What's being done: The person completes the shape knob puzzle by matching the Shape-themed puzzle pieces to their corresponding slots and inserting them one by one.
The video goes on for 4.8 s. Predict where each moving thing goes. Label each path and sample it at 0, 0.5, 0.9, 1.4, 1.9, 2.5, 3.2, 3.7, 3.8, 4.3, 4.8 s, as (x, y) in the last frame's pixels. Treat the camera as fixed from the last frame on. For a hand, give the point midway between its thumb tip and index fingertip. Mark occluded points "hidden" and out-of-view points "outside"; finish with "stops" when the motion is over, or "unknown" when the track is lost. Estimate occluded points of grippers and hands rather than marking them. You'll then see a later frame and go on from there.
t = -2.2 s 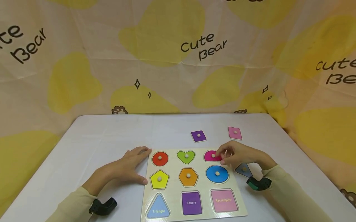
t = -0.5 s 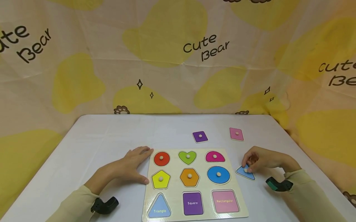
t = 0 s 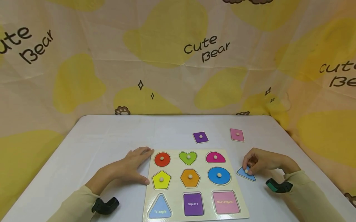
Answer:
light blue triangle puzzle piece: (246, 172) (246, 171) (244, 166) (240, 157) (234, 155) (227, 155) (220, 157) (215, 159) (214, 159) (210, 163) (203, 167)
right hand: (245, 173) (244, 171) (242, 167) (239, 157) (233, 155) (225, 155) (218, 155) (214, 158) (213, 159) (208, 163) (202, 167)

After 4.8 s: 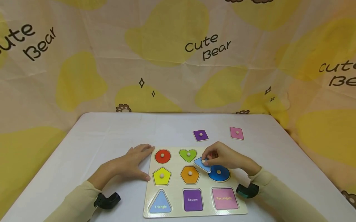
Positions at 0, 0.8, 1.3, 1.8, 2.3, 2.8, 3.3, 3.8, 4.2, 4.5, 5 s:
light blue triangle puzzle piece: (203, 164) (192, 170) (183, 176) (175, 182) (165, 195) (159, 202) stops
right hand: (201, 164) (190, 170) (181, 176) (172, 182) (161, 195) (155, 201) (155, 204) (155, 204) (156, 201) (157, 194) (166, 172)

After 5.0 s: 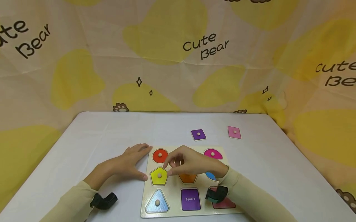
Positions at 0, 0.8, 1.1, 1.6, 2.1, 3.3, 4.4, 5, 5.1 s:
purple square puzzle piece: (199, 134) (199, 134) (199, 134) (199, 134) (198, 135) (199, 134) (199, 132) (197, 146) (197, 148)
right hand: (164, 172) (179, 146) (183, 140) (189, 131) (194, 132) (198, 135) (197, 133) (195, 147) (195, 149)

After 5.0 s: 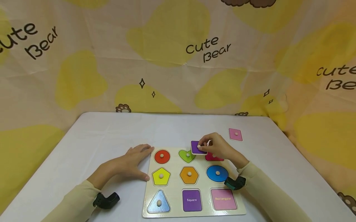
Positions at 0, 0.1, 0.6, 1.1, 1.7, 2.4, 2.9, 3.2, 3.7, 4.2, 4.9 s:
purple square puzzle piece: (199, 147) (199, 149) (199, 154) (197, 162) (193, 178) (191, 192) (192, 197) stops
right hand: (197, 148) (197, 150) (196, 155) (195, 165) (192, 179) (190, 193) (190, 198) (190, 200) (189, 200) (189, 192) (196, 166)

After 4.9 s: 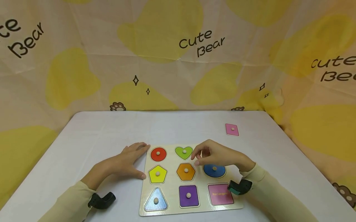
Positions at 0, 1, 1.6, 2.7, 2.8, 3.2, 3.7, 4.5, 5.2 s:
pink rectangle puzzle piece: (232, 129) (232, 129) (232, 129) (232, 129) (232, 129) (232, 131) (228, 135) (227, 150) (225, 156)
right hand: (191, 163) (212, 132) (227, 125) (230, 129) (231, 130) (230, 130) (226, 136) (226, 151) (224, 158)

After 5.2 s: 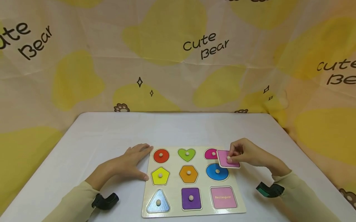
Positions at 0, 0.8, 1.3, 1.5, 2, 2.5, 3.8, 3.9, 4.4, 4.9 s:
pink rectangle puzzle piece: (228, 159) (227, 174) (225, 187) (225, 192) (224, 196) stops
right hand: (227, 161) (226, 175) (223, 188) (223, 191) (222, 197) (221, 198) (219, 198) (219, 198) (216, 181) (218, 169)

